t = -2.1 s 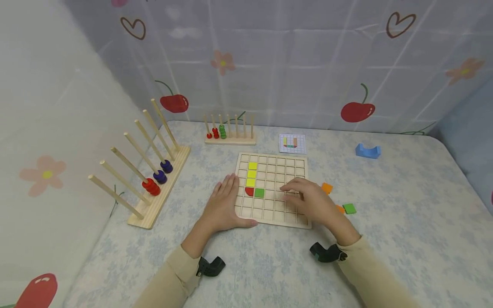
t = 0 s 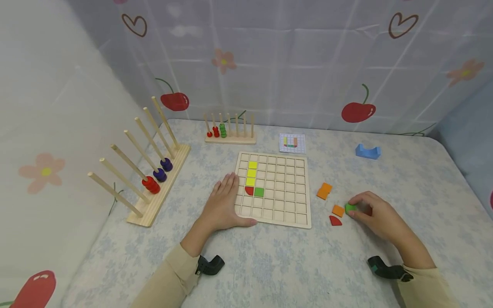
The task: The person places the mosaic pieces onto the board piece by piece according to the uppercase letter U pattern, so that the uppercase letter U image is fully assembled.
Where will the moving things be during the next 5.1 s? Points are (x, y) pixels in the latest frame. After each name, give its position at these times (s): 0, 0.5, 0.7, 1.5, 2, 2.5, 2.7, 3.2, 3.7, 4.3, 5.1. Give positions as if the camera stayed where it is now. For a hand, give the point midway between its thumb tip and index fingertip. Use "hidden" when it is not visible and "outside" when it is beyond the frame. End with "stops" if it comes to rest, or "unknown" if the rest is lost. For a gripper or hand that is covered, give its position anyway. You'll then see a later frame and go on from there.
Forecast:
green square tile: (350, 207) (347, 200) (334, 194) (273, 189) (270, 191) stops
right hand: (350, 209) (346, 201) (334, 195) (272, 191) (270, 193) (269, 195) (271, 195) (292, 197) (327, 206) (335, 218) (329, 222)

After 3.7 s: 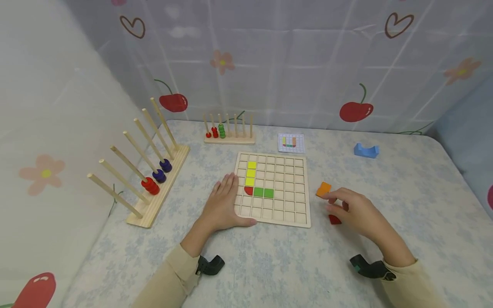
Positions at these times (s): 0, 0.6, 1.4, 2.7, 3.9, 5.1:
red quarter-circle tile: (334, 220) (333, 219) (329, 220) (326, 209) (280, 189) (279, 193)
right hand: (326, 205) (334, 217) (328, 221) (325, 213) (278, 193) (277, 196)

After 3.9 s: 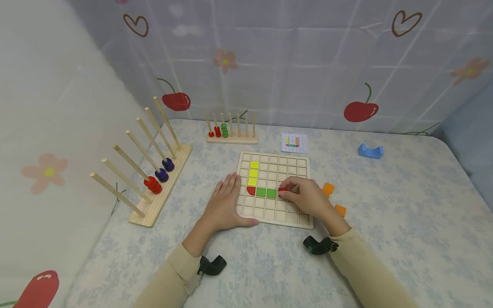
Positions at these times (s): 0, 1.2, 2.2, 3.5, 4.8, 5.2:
orange square tile: (340, 210) (340, 210) (340, 210) (339, 210) (309, 189) (289, 184)
right hand: (280, 193) (280, 197) (335, 198) (340, 211) (308, 191) (289, 185)

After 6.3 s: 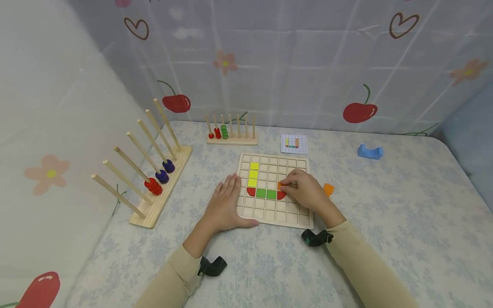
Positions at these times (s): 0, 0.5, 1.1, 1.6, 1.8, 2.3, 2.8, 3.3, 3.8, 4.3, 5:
orange square tile: (327, 193) (327, 193) (327, 193) (323, 194) (323, 195) (323, 198) (323, 194) (299, 178) (284, 175) stops
right hand: (282, 187) (295, 184) (322, 189) (324, 194) (324, 196) (323, 199) (322, 197) (299, 179) (284, 175) stops

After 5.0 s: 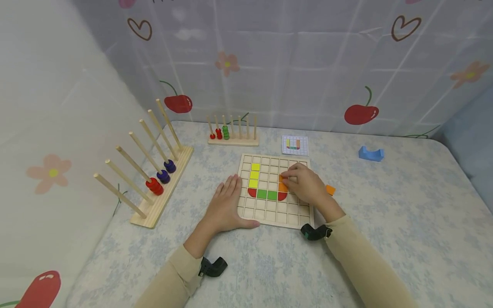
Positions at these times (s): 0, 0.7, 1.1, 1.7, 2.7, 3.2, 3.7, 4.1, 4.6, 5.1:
orange square tile: (330, 189) (330, 189) (330, 189) (328, 189) (330, 189) (322, 182) (296, 171) (285, 170) stops
right hand: (284, 178) (318, 180) (329, 185) (329, 190) (331, 190) (323, 181) (297, 170) (286, 169) stops

